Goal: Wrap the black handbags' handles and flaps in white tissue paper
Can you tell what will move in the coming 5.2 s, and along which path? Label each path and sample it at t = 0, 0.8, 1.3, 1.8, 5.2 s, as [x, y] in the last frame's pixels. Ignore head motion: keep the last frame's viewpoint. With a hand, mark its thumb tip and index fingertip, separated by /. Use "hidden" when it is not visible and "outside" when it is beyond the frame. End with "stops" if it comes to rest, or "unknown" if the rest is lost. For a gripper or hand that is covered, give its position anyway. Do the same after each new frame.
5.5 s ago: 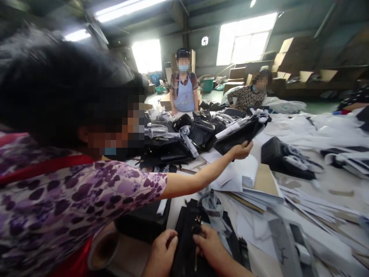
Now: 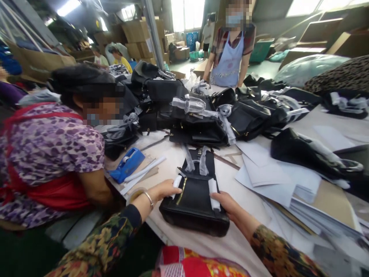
black handbag with gold zipper: [195, 196] [237, 219] [239, 227] [242, 237] outside
left hand: [180, 193]/[180, 191] [217, 220]/[213, 216] unknown
right hand: [209, 197]/[208, 197] [255, 234]/[258, 237] unknown

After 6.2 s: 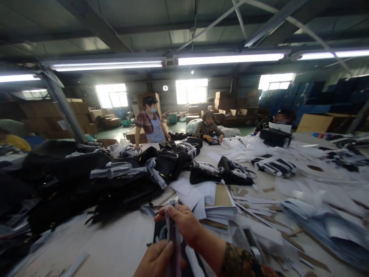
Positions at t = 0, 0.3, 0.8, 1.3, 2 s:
black handbag with gold zipper: [176, 250] outside outside outside outside
left hand: [175, 244]/[180, 262] [179, 224]/[185, 238] [178, 226]/[183, 239] [165, 204]/[171, 208] [165, 218]/[171, 217]

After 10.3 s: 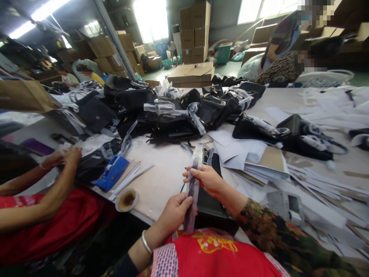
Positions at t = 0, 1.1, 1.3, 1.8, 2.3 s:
black handbag with gold zipper: [205, 196] [208, 188] stops
left hand: [195, 197]/[195, 206] [196, 186]/[197, 195] [196, 189]/[197, 194] [196, 192]/[193, 197] [193, 191]/[190, 195]
right hand: [189, 169]/[188, 170] [199, 188]/[199, 197] [200, 197]/[198, 200] [201, 199]/[198, 199] [202, 197]/[196, 197]

